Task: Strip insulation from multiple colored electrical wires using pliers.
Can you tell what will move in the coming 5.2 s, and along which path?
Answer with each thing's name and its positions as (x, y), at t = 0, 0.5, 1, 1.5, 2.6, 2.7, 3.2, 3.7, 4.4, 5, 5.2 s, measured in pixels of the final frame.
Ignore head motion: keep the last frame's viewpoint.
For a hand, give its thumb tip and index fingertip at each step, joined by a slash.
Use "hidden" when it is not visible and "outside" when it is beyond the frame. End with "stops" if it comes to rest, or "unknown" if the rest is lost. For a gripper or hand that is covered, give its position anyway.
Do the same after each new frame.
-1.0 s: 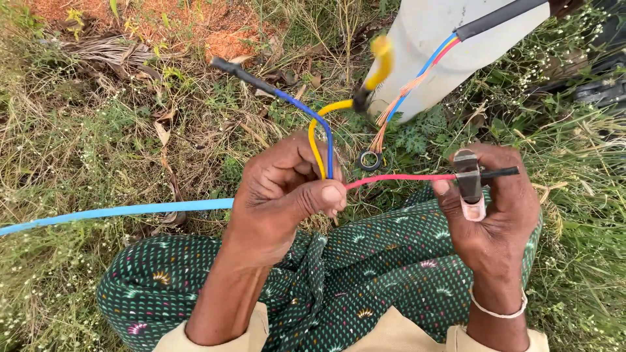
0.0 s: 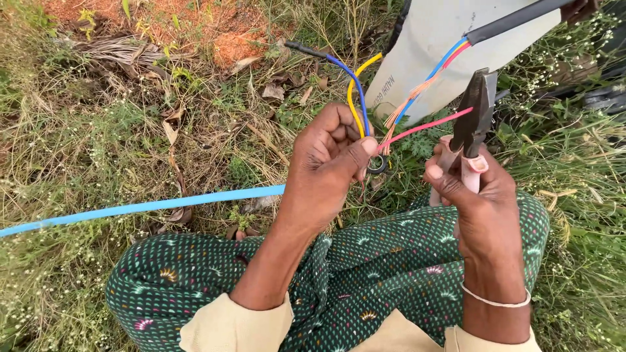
pliers with pale pink handles: (468, 145) (466, 153) (461, 141) (445, 152) (362, 181) (366, 186) (351, 188) (358, 183) (361, 181) stops
light blue cable with red, yellow and blue wires: (328, 178) (327, 174) (332, 174) (310, 176) (284, 164) (272, 168) (272, 177) (277, 172) (277, 173) (282, 172) (283, 174)
left hand: (376, 140)/(365, 137) (368, 137)/(371, 130) (373, 143)/(368, 136) (348, 145)/(352, 109) (321, 142)/(325, 132) (304, 133)/(311, 124) (298, 137)/(309, 127) (315, 142)/(322, 128) (315, 143)/(321, 130) (317, 131)/(315, 154) (315, 131)/(319, 154)
right hand: (429, 172)/(443, 147) (428, 177)/(443, 151) (424, 168)/(437, 141) (405, 176)/(411, 151) (355, 208)/(367, 170) (352, 214)/(360, 175) (342, 218)/(347, 192) (358, 208)/(362, 173) (374, 211)/(366, 180) (362, 205)/(369, 191) (361, 206)/(364, 184)

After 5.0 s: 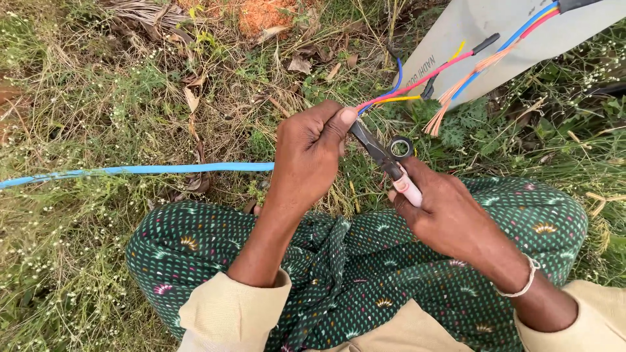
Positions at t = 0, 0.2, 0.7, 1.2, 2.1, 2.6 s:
pliers with pale pink handles: (395, 172) (395, 170) (390, 173) (404, 165) (503, 213) (449, 203)
light blue cable with red, yellow and blue wires: (311, 153) (312, 155) (311, 157) (315, 165) (334, 215) (318, 162)
left hand: (353, 110)/(347, 136) (352, 111)/(352, 136) (351, 113)/(358, 132) (354, 116)/(353, 144) (400, 231)/(370, 242) (370, 109)/(379, 124)
right hand: (392, 194)/(400, 181) (391, 195)/(395, 172) (393, 196)/(395, 174) (416, 179)/(423, 156) (544, 217)/(516, 169) (444, 228)/(440, 224)

